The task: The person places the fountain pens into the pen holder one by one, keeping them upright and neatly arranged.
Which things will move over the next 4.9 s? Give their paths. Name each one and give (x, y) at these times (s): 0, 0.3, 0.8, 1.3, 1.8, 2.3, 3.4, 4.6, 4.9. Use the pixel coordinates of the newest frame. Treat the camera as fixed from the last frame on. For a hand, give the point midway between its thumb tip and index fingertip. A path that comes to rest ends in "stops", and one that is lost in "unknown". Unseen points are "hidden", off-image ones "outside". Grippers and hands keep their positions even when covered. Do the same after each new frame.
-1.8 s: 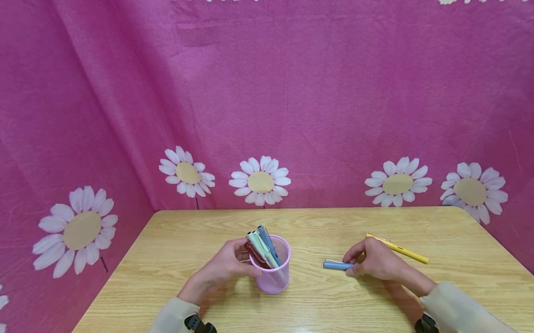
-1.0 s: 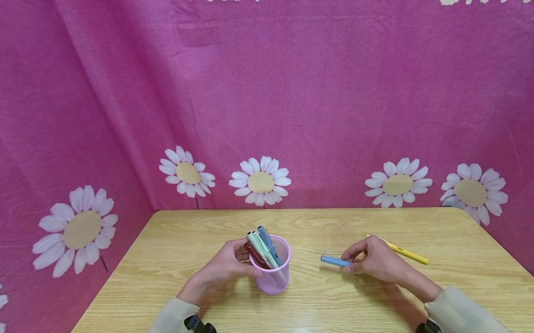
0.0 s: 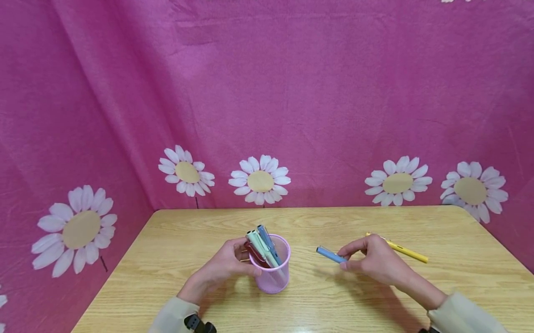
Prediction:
light blue fountain pen: (345, 262) (344, 260) (338, 259) (330, 258) (320, 253) (311, 248) (288, 237) (276, 237) (275, 239)
right hand: (338, 258) (337, 256) (332, 254) (324, 251) (316, 247) (307, 242) (287, 232) (276, 229) (276, 231)

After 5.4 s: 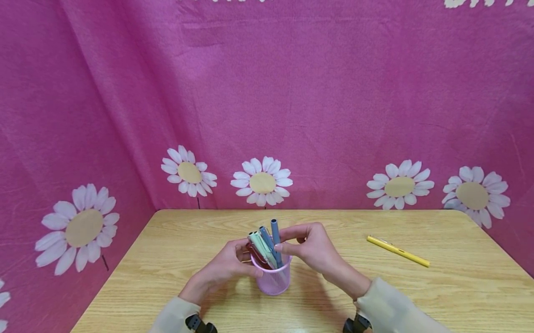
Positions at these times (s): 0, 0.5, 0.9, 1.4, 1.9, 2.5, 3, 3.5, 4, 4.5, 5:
light blue fountain pen: (277, 246) (276, 251) (270, 255) stops
right hand: (278, 238) (277, 243) (289, 242) (319, 246) (349, 254) (377, 253) (387, 248) (390, 242) (388, 243) (388, 245) (383, 248)

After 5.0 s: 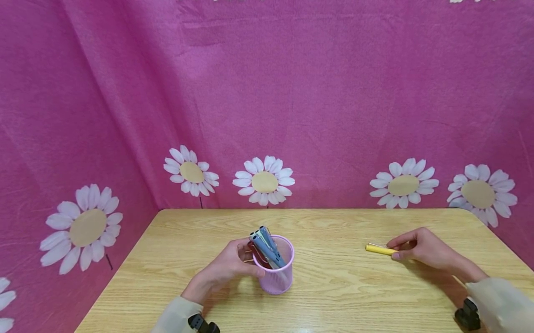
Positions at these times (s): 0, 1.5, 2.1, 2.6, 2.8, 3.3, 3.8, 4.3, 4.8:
yellow fountain pen: (398, 253) (385, 260) (384, 260) (381, 261) (379, 262) (374, 262) (365, 262) (356, 263) (350, 260)
right hand: (387, 248) (374, 254) (372, 256) (369, 257) (367, 257) (363, 256) (355, 257) (349, 258) (343, 254)

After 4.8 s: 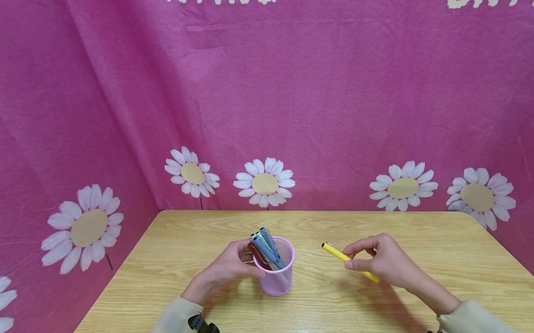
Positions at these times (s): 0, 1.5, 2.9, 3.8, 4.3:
yellow fountain pen: (350, 262) (309, 249) (282, 232) (282, 238) (275, 253)
right hand: (343, 256) (307, 243) (284, 225) (284, 230) (286, 241)

